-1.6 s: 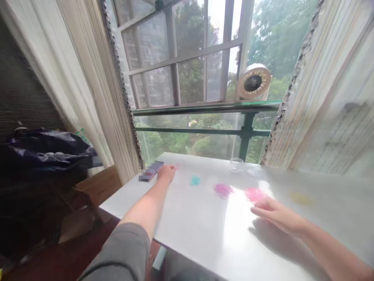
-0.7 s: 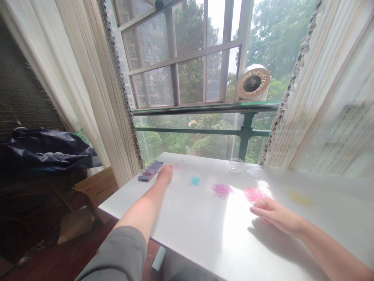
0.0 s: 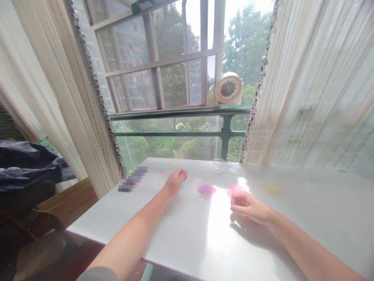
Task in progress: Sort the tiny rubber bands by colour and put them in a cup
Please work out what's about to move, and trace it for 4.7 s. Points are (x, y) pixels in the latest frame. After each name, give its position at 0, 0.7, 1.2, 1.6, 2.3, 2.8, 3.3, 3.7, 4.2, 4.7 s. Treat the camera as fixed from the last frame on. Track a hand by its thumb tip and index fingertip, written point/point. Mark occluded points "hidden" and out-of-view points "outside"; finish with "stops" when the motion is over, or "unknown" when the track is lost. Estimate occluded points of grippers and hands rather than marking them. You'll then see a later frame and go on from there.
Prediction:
tiny yellow rubber band: (185, 174) (229, 192) (230, 194) (229, 194) (230, 197) (232, 198) (233, 201) stops
left hand: (184, 173)/(186, 178) (229, 192)/(227, 200) (228, 192)/(227, 201) (228, 195)/(228, 199) (226, 198)/(227, 202) (229, 200)/(229, 202) (231, 206)/(231, 206) stops
right hand: (230, 208)/(237, 210) (231, 195)/(229, 194) (230, 197)/(231, 198) (230, 198)/(232, 201) (231, 199)/(234, 204) (234, 202)/(239, 205) (237, 205)/(241, 206) (236, 203)/(241, 204) stops

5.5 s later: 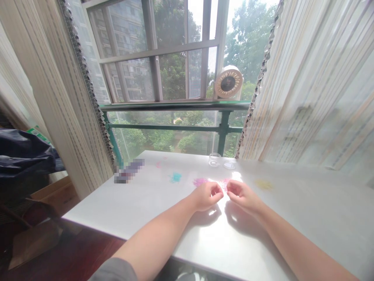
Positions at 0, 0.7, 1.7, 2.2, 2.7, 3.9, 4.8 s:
tiny yellow rubber band: (225, 193) (259, 179) (272, 184) (272, 182) (272, 182) hidden hidden
left hand: (223, 196)/(222, 198) (221, 192)/(220, 194) (221, 190)/(218, 193) (220, 190)/(218, 193) (220, 190)/(218, 193) (220, 190)/(218, 193) (157, 166)/(156, 164)
right hand: (229, 194)/(232, 195) (261, 184)/(263, 185) (277, 186)/(272, 185) (276, 183)/(271, 182) (279, 181)/(271, 179) (275, 174)/(276, 174) (238, 201)/(248, 199)

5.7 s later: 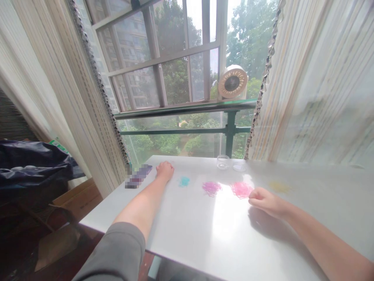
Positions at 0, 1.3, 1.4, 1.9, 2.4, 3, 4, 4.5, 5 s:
tiny yellow rubber band: hidden (231, 194) (232, 194) (232, 195) (232, 195) (230, 197) (232, 196) (281, 180) (284, 187)
left hand: (172, 169)/(173, 170) (227, 196)/(227, 199) (227, 196)/(227, 198) (227, 198)/(227, 199) (226, 198)/(226, 199) (226, 197)/(225, 199) (226, 197)/(225, 199) (220, 188)/(219, 192) (219, 187)/(218, 190)
right hand: (251, 206)/(262, 204) (233, 197)/(232, 196) (233, 196)/(233, 197) (234, 198)/(234, 198) (236, 195)/(237, 198) (234, 199)/(233, 198) (237, 198)/(236, 200) (284, 182)/(280, 182) (288, 187)/(283, 187)

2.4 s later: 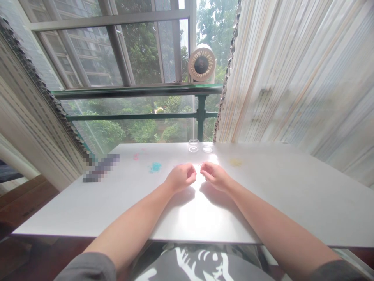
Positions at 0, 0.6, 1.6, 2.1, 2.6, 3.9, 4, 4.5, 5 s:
tiny yellow rubber band: (198, 173) (196, 174) (198, 173) (237, 156) (238, 162) hidden hidden hidden hidden
left hand: (193, 176)/(193, 177) (193, 175)/(192, 177) (193, 175)/(192, 177) (188, 168)/(188, 171) (187, 168)/(187, 171) (186, 166)/(186, 170) (186, 166)/(186, 170) (186, 166)/(186, 170) (174, 157)/(174, 159)
right hand: (201, 173)/(202, 174) (200, 176)/(199, 175) (202, 175)/(202, 176) (239, 157)/(236, 158) (241, 161)/(238, 162) (240, 162)/(234, 154) (240, 161)/(234, 153) (242, 156)/(240, 145) (239, 150)/(236, 151)

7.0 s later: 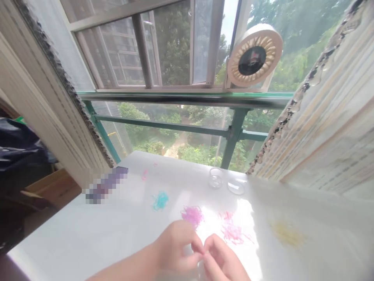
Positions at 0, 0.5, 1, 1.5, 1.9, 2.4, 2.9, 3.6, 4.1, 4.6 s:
tiny yellow rubber band: (203, 254) (208, 260) (202, 255) (200, 255) (203, 252) (210, 245) (212, 235) (213, 239) (319, 238) (299, 232)
left hand: (200, 254)/(202, 257) (204, 263)/(205, 264) (197, 257)/(198, 255) (193, 252)/(197, 255) (195, 247)/(199, 253) (203, 242)/(205, 245) (202, 231)/(202, 229) (207, 239)/(207, 242) (204, 237)/(202, 242) (203, 234)/(200, 238)

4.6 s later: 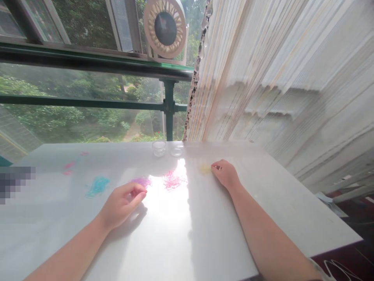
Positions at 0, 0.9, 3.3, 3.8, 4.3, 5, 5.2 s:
tiny yellow rubber band: hidden hidden (152, 193) (159, 205) (160, 208) (154, 206) (155, 206)
left hand: (144, 193)/(143, 198) (144, 193)/(142, 198) (148, 194)/(152, 194) (157, 208)/(161, 206) (158, 212)/(161, 208) (150, 211)/(152, 209) (148, 209)/(149, 212)
right hand: (214, 168)/(211, 169) (218, 167)/(213, 159) unknown

